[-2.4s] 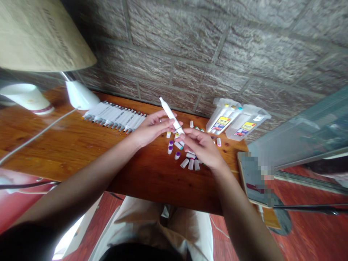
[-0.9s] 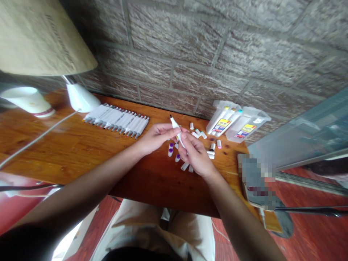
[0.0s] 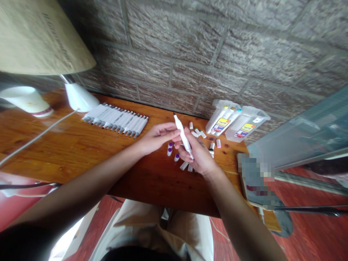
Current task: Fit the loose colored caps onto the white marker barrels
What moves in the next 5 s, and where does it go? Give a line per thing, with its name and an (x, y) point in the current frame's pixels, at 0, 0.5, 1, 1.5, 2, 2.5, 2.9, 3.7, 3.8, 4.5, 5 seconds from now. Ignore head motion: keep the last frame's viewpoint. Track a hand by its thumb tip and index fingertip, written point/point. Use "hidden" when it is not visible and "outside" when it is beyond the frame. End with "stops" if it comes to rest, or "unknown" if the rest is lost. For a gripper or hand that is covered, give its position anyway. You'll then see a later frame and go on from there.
white marker with purple end: (183, 136) (166, 122) (167, 126) (169, 127) (169, 130) (170, 131) stops
white cap with purple top: hidden hidden hidden hidden hidden hidden hidden (194, 151) (194, 148) (193, 133) hidden
left hand: (181, 133)/(184, 133) (170, 113)/(172, 116) (173, 118)/(174, 121) (176, 123)/(176, 125) (176, 122)/(178, 126) (177, 123)/(178, 127) (178, 125)/(178, 129) stops
right hand: (186, 127)/(174, 140) (195, 120)/(201, 140) (197, 121)/(204, 139) (222, 119)/(216, 144) (230, 119)/(221, 144) (226, 121)/(220, 144) (227, 120)/(220, 143) (201, 143)/(214, 137) (201, 144)/(213, 137) (196, 135)/(205, 126) (196, 136)/(204, 124)

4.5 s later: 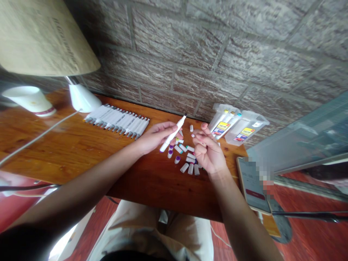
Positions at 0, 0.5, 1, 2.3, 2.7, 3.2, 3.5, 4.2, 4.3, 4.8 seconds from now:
white marker with purple end: (173, 134) (174, 134) (176, 125) (180, 134) (180, 134) (180, 135) (184, 136) (194, 134) (194, 135) (193, 140)
white cap with purple top: (195, 136) hidden hidden (201, 127) (199, 128) (196, 131) (200, 134) (215, 126) (216, 126) (213, 132)
left hand: (182, 127)/(180, 131) (182, 127)/(179, 132) (180, 129)/(177, 128) (180, 139)/(182, 133) (181, 140)/(182, 132) (181, 140)/(182, 133) (182, 142)/(182, 136) (183, 144)/(179, 147) (183, 144)/(179, 147) (185, 149)/(184, 147)
right hand: (198, 138)/(207, 129) (198, 139)/(206, 127) (186, 144)/(186, 137) (204, 125)/(202, 122) (199, 128)/(198, 125) (191, 135)/(190, 130) (183, 142)/(182, 135) (190, 135)/(188, 129) (191, 135)/(188, 129) (228, 124)/(195, 118)

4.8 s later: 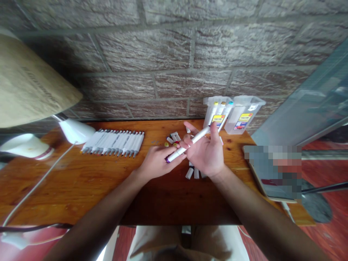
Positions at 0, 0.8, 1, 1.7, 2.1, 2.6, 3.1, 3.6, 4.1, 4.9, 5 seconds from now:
white marker with purple end: (188, 144) (206, 143) (207, 142) (206, 150) (199, 143) (191, 138) (180, 141) (176, 148) (174, 148) (177, 143) (177, 142)
white cap with purple top: (206, 130) (220, 127) (221, 126) (221, 132) (212, 126) (207, 122) (192, 127) (187, 131) stops
left hand: (183, 155)/(182, 153) (185, 158)/(182, 159) (185, 157)/(182, 158) (184, 156)/(180, 158) (190, 165)/(182, 161) (182, 153)/(180, 153) (181, 149)/(179, 150) (181, 143)/(181, 149) (180, 144)/(181, 147) (181, 145)/(181, 141) (181, 145)/(181, 142)
right hand: (219, 118)/(184, 121) (227, 117)/(209, 129) (226, 116)/(210, 130) (227, 118)/(214, 140) (222, 113)/(205, 134) (218, 117)/(194, 126) (194, 127)/(187, 124) (190, 129)/(185, 125) stops

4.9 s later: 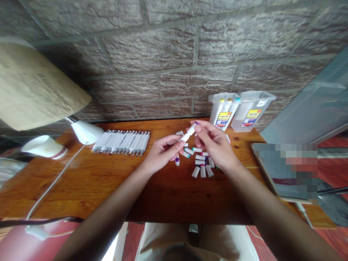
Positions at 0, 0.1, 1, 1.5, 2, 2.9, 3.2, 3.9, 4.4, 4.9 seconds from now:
white marker with purple end: (182, 141) (183, 140) (184, 142) (193, 137) (195, 135) (207, 153) (208, 153) (203, 140) (204, 131) (203, 131)
white cap with purple top: (192, 129) (192, 129) (194, 132) (206, 120) (209, 119) (219, 134) (221, 134) (215, 127) (226, 118) (225, 119)
left hand: (186, 143)/(186, 140) (187, 144)/(187, 141) (188, 145)/(187, 144) (190, 146)/(190, 153) (189, 148)/(184, 159) (192, 152)/(182, 165) (191, 153)/(179, 167) (196, 160)/(191, 158) (185, 147)/(185, 143) (186, 148)/(186, 145)
right hand: (195, 127)/(190, 124) (194, 128)/(190, 125) (189, 137)/(186, 133) (196, 128)/(196, 122) (227, 112)/(192, 121) (224, 117)/(208, 136) (224, 116)/(210, 138) (217, 109)/(211, 124) (186, 137)/(189, 134) (184, 141)/(187, 135)

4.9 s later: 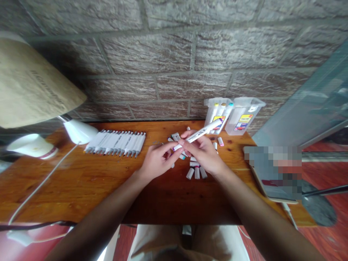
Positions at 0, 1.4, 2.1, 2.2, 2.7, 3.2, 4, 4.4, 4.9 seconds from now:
white marker with purple end: (198, 134) (185, 131) (267, 43) (270, 39) (235, 76) (223, 95) (218, 113) (216, 115) (217, 117)
white cap with purple top: (218, 123) (178, 109) (325, 8) (323, 0) (245, 56) (228, 80) (221, 98) (219, 100) (219, 103)
left hand: (181, 150)/(181, 147) (173, 143)/(172, 128) (168, 139)/(169, 128) (168, 138)/(168, 128) (168, 139)/(168, 127) (168, 139)/(168, 128) (169, 141)/(169, 129) stops
right hand: (179, 143)/(182, 138) (186, 136)/(184, 134) (257, 46)/(255, 50) (258, 43)/(256, 46) (227, 78)/(227, 78) (220, 94)/(223, 88) (221, 99)/(221, 109) (220, 100)/(217, 107) (219, 101)/(216, 107)

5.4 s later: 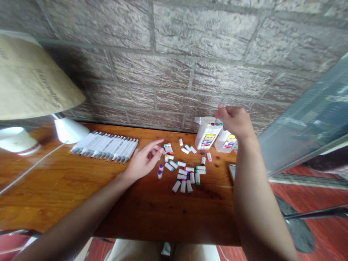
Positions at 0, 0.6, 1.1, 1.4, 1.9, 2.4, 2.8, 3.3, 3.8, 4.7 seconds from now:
white marker with gray tip: (132, 151) (132, 151) (132, 151) (132, 151) (139, 147) (155, 157) (168, 161) (169, 169) (168, 171) (170, 167)
left hand: (161, 152)/(163, 142) (161, 151)/(162, 148) (148, 142)/(147, 144) (143, 147)/(138, 148) (141, 149)/(134, 149) (157, 151)/(154, 151) (165, 157)/(165, 154) (163, 170)/(166, 162) (165, 171)/(166, 162) (167, 166)/(171, 164)
right hand: (219, 108)/(215, 117) (202, 110)/(202, 128) (173, 146)/(180, 159) (172, 146)/(181, 160) (171, 147)/(180, 160) (174, 145)/(181, 159) (166, 155)/(161, 153) (168, 168)/(159, 162) (168, 170)/(163, 163) (168, 158)/(168, 160)

